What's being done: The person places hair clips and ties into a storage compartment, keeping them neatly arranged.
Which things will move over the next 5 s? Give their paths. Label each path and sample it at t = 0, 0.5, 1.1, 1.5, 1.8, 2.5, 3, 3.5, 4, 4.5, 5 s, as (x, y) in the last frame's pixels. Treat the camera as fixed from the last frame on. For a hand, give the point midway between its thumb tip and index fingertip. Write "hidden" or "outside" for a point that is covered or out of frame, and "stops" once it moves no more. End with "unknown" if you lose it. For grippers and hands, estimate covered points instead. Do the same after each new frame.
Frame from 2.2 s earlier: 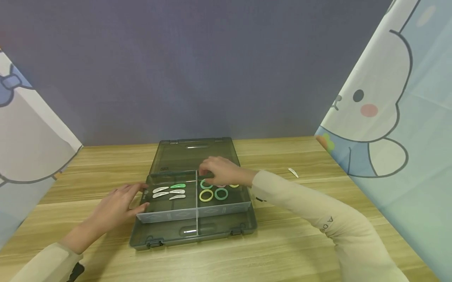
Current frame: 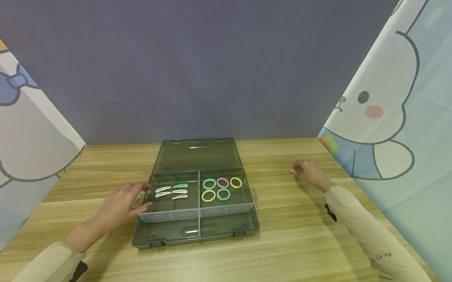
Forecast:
white hair clip: (294, 172) (294, 172) (293, 172) (292, 170) (290, 169) (274, 171) (260, 170) (241, 172) (221, 178) (196, 183) (177, 191)
right hand: (298, 176) (297, 175) (298, 175) (297, 173) (295, 172) (277, 173) (261, 173) (243, 175) (220, 181) (195, 186) (175, 195)

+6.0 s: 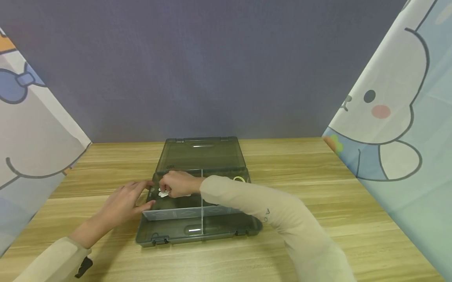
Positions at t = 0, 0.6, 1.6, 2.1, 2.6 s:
right hand: (163, 197) (161, 199) (159, 200) (161, 196) (172, 191)

